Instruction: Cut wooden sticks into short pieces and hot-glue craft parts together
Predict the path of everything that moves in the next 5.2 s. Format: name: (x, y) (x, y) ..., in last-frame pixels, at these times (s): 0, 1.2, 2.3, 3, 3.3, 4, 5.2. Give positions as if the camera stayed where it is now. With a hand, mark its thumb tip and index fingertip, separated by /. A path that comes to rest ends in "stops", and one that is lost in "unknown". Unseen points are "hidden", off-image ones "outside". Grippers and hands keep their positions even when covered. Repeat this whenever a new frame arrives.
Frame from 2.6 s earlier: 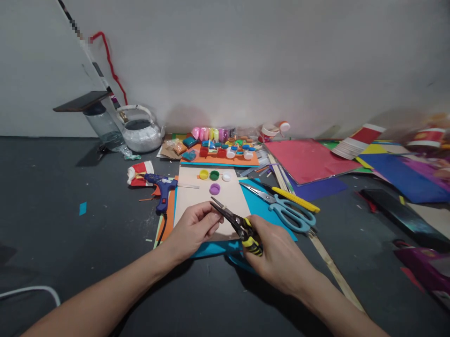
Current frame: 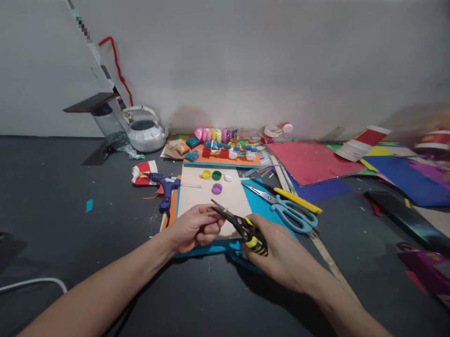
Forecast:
black and yellow scissors: (246, 229) (246, 228) (254, 225) (254, 229) (253, 229) (257, 222) (262, 216)
left hand: (226, 215)/(219, 222) (225, 211)/(222, 219) (222, 208)/(224, 213) (220, 211)/(222, 219) (220, 211)/(224, 217) stops
right hand: (251, 246)/(245, 233) (251, 243)/(248, 232) (250, 237)/(249, 221) (259, 244)/(252, 231) (259, 243)/(252, 231) (257, 233)/(257, 229) (258, 225)/(271, 223)

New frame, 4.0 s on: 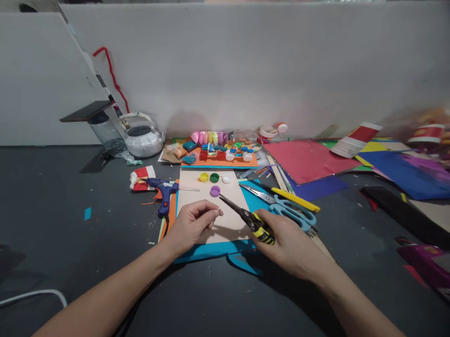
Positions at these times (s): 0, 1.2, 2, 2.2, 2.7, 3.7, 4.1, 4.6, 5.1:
black and yellow scissors: (255, 223) (260, 216) (264, 224) stops
short wooden stick piece: (218, 212) (217, 212) (225, 246) (225, 247) (225, 244) (224, 252) (224, 252) (233, 247) (241, 242)
short wooden stick piece: hidden hidden (236, 235) (228, 240) (230, 248) hidden hidden hidden hidden
left hand: (219, 210)/(221, 216) (220, 210)/(222, 219) (229, 223)/(244, 229) (223, 216)/(243, 223) (218, 212)/(241, 222) (222, 213)/(243, 231) (223, 215)/(242, 232) (239, 229)/(241, 234) (240, 233)/(234, 239)
right hand: (256, 234)/(255, 230) (256, 226)/(270, 223) (242, 230)/(241, 237) (233, 243)/(233, 249) (235, 247)/(232, 248) (230, 252)/(227, 253) (228, 251)/(227, 255) (240, 231)/(240, 240) (247, 223)/(238, 218)

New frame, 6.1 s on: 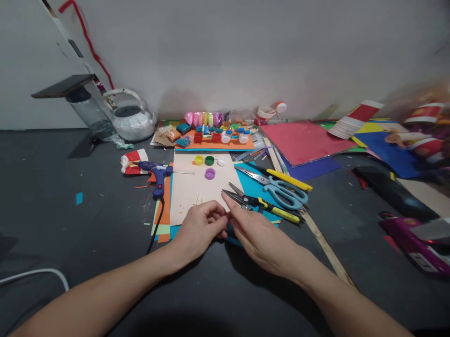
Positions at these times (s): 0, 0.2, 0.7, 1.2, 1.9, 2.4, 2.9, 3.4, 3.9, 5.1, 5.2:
short wooden stick piece: (230, 217) (229, 216) (230, 216) (232, 213) (231, 215) (232, 214) (231, 216) (224, 204) hidden (215, 210) (199, 204)
short wooden stick piece: hidden hidden hidden hidden (232, 218) (232, 218) (232, 219) (232, 207) (231, 214) (213, 211) (211, 211)
left hand: (231, 217)/(229, 220) (231, 211)/(227, 215) (231, 208)/(229, 218) (235, 214)/(233, 217) (234, 211)/(229, 213) (236, 212)/(232, 216) (235, 214)/(232, 218) (223, 203)/(222, 207) (220, 210)/(222, 214) (216, 218)/(214, 203) (200, 213)/(199, 198)
right hand: (233, 221)/(221, 196) (230, 214)/(224, 218) (231, 217)/(236, 231) (231, 216)/(236, 232) (235, 213)/(236, 224) (233, 214)/(235, 225) (232, 216)/(235, 227) (235, 206)/(234, 211) (243, 208)/(242, 213) (231, 208)/(234, 218) (233, 205)/(233, 213)

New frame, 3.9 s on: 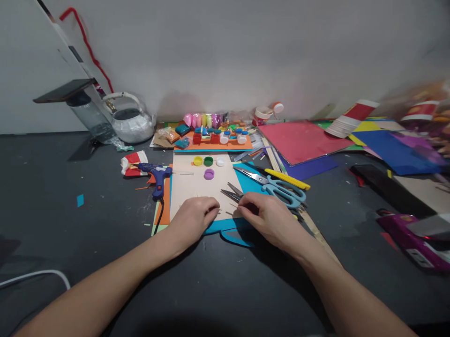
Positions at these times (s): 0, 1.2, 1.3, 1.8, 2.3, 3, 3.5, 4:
blue hot glue gun: (159, 173) (159, 173) (159, 173) (159, 173) (162, 169) (194, 157) (217, 183) (213, 186)
short wooden stick piece: hidden (213, 209) (198, 204) (148, 182) (154, 183) (155, 184) (161, 190) (186, 218)
short wooden stick piece: (230, 213) (212, 211) (210, 210) hidden hidden hidden hidden hidden
left hand: (219, 209)/(220, 214) (214, 217)/(212, 203) (199, 212)/(198, 198) (148, 177)/(151, 180) (157, 184)/(159, 183) (157, 188)/(154, 179) (164, 195)/(162, 181) (189, 226)/(188, 206)
right hand: (241, 207)/(240, 212) (229, 207)/(232, 217) (231, 204)/(231, 212) (170, 187)/(173, 189) (159, 183)/(164, 185) (179, 175)/(190, 182) (212, 202)/(221, 205) (191, 210)/(196, 210)

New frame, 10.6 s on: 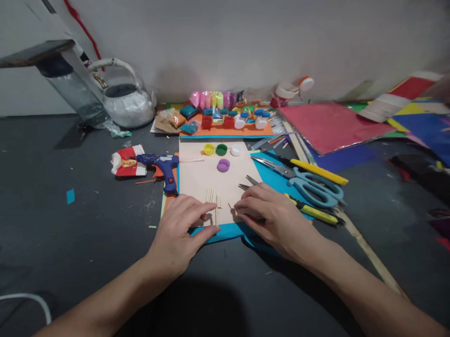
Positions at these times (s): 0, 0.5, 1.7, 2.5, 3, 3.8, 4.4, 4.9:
short wooden stick piece: (216, 216) (219, 223) (218, 223) (229, 221) stops
short wooden stick piece: (233, 213) (224, 215) (221, 218) (230, 219) (226, 217) (227, 217) (227, 217) (226, 220)
left hand: (218, 224)/(220, 207) (219, 233)/(220, 212) (218, 232)/(220, 214) (226, 231)/(219, 213) (218, 225)/(223, 219) (214, 223)/(220, 220) (215, 224)/(217, 219) (216, 223)/(220, 213)
right hand: (239, 211)/(235, 215) (230, 216)/(222, 214) (228, 219)/(220, 205) (237, 222)/(243, 233) (235, 216)/(241, 222) (230, 215)/(235, 226) (238, 216)/(241, 220) (239, 219)/(238, 223)

